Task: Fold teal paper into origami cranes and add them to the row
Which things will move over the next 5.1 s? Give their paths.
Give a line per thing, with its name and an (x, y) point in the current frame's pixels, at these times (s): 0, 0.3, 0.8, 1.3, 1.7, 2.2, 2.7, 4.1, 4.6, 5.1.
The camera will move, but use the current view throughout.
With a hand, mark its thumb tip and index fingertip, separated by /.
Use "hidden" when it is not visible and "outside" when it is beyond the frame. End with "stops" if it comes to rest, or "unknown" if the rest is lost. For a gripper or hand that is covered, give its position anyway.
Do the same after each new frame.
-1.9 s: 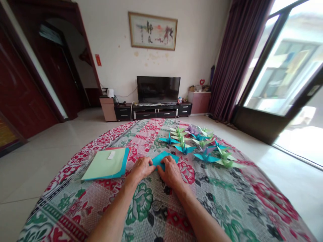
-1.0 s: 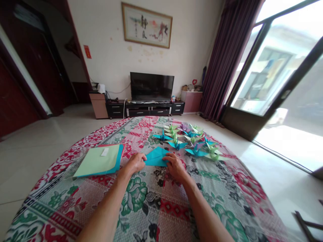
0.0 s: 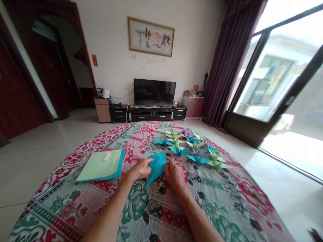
left hand: (149, 171)/(154, 161) (144, 161)/(150, 152) (144, 162)/(150, 158) (145, 168)/(152, 164) (143, 168)/(150, 167) (149, 164)/(155, 163) (141, 162)/(147, 158) (141, 160)/(146, 159) (138, 176)/(151, 171) (138, 174)/(149, 171)
right hand: (168, 165)/(167, 159) (153, 172)/(161, 156) (171, 170)/(165, 156) (155, 172)/(158, 161) (151, 175)/(155, 161) (162, 172)/(161, 171) (161, 173)/(156, 172) (154, 176)/(154, 178) (155, 175)/(155, 175) (159, 178)/(156, 175)

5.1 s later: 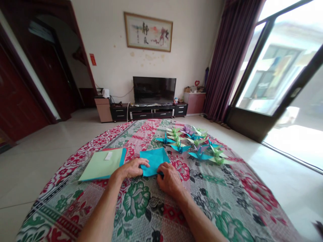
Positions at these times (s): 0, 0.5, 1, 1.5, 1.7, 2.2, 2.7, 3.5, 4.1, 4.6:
left hand: (139, 172)/(150, 169) (141, 172)/(147, 173) (144, 163)/(148, 154) (146, 160)/(148, 160) (144, 158)/(147, 158) (145, 159)/(146, 157) (138, 158)/(141, 155) (142, 157)/(146, 156) (144, 156)/(149, 156) (147, 160)/(149, 156)
right hand: (161, 176)/(157, 173) (170, 176)/(165, 171) (166, 167)/(168, 171) (165, 170)/(165, 173) (162, 173)/(161, 175) (157, 179)/(154, 178) (155, 182)/(152, 182) (156, 179)/(152, 181) stops

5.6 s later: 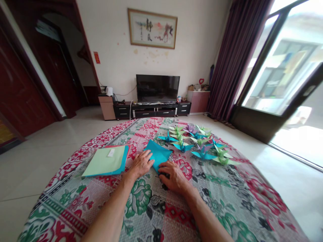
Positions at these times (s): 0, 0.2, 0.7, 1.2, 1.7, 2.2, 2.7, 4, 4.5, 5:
left hand: (152, 160)/(153, 154) (153, 160)/(154, 154) (153, 163)/(153, 154) (154, 162)/(153, 153) (154, 163)/(153, 153) (153, 163)/(154, 153) (153, 163)/(154, 153) (150, 154)/(153, 153) (146, 148)/(147, 145) (151, 157)/(153, 155)
right hand: (161, 175)/(157, 174) (162, 176)/(157, 176) (161, 178)/(156, 176) (162, 178)/(156, 176) (161, 176)/(156, 172) (159, 178)/(153, 176) (158, 175)/(153, 176) (154, 170)/(151, 171) stops

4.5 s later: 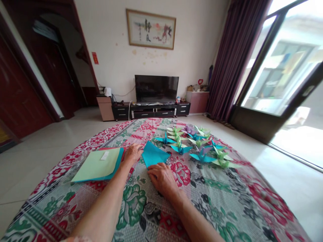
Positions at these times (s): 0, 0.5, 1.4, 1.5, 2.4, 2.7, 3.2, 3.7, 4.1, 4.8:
teal paper sheet: (154, 155) (155, 155) (154, 162) (155, 161) (156, 159) (156, 159) (159, 159) (160, 158) (160, 158) (154, 160)
left hand: (142, 151)/(143, 147) (147, 159)/(149, 158) (145, 168)/(150, 164) (144, 167)/(150, 165) (149, 164)/(148, 168) (151, 164)/(152, 161) (151, 163)/(158, 163) (153, 165)/(161, 162) (153, 164)/(161, 163) (143, 161)/(150, 159)
right hand: (150, 174)/(147, 176) (149, 175)/(147, 177) (165, 177)/(158, 169) (167, 178)/(159, 170) (164, 160)/(162, 153) (166, 161)/(162, 154) (166, 162)/(163, 155) (165, 161)/(162, 163) (165, 161)/(161, 159) (157, 160)/(155, 162)

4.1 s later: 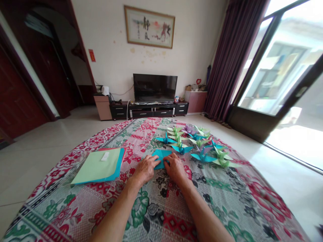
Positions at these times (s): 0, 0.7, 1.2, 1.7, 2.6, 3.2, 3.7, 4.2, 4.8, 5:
teal paper sheet: (161, 159) (155, 160) stops
left hand: (155, 165)/(162, 163) (144, 162)/(151, 159) (141, 166)/(144, 164) (143, 169)/(146, 165) (137, 168)/(143, 167) (137, 171)/(144, 166) (137, 171)/(144, 166) (137, 171)/(145, 166) (136, 171)/(146, 166) (139, 170)/(146, 166)
right hand: (166, 162)/(162, 160) (159, 161)/(156, 162) (153, 163)/(156, 161) (154, 164)/(156, 160) (153, 164)/(156, 161) (153, 165)/(157, 161) (149, 169)/(157, 160) (165, 165)/(157, 161) (167, 162)/(159, 156) (160, 163)/(155, 162)

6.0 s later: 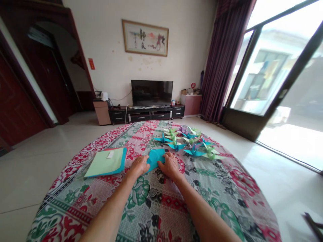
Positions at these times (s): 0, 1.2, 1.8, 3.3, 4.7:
left hand: (147, 164)/(149, 157) (142, 157)/(145, 149) (140, 165)/(147, 164) (152, 164)/(149, 162) (153, 163)/(151, 159)
right hand: (160, 161)/(162, 157) (170, 166)/(165, 158) (170, 172)/(165, 172) (168, 163)/(169, 164) (168, 161)/(170, 157)

